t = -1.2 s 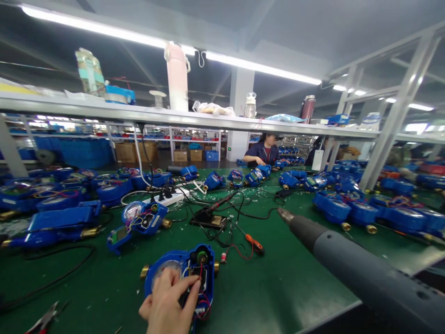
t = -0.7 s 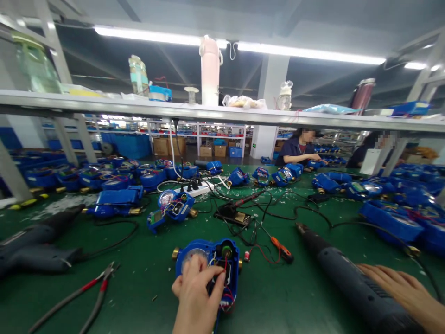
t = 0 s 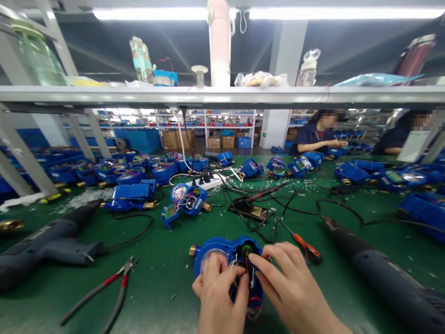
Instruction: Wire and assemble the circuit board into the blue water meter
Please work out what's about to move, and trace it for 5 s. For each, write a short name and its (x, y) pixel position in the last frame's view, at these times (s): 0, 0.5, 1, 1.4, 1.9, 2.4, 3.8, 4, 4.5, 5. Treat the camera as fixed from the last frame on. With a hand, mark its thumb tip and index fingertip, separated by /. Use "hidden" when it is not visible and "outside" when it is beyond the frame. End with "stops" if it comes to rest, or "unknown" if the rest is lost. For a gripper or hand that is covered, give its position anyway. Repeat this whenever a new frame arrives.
blue water meter with wired circuit board: (228, 272) (228, 268) (231, 268) (233, 269) (234, 268) (236, 271) stops
left hand: (240, 276)/(248, 277) (230, 267)/(232, 267) (225, 270)/(225, 246) (227, 287)/(223, 247) (231, 274)/(224, 245) (233, 275)/(223, 247) (237, 276)/(225, 248) (237, 276)/(226, 247) (237, 274)/(226, 247) (237, 278)/(227, 247)
right hand: (267, 267)/(255, 258) (253, 253)/(247, 246) (249, 252)/(247, 246) (244, 251)/(249, 248) (250, 257)/(243, 255) (244, 243)/(250, 249) (246, 243)/(251, 251) (246, 239)/(253, 250) (244, 243)/(247, 245) (249, 249)/(247, 250)

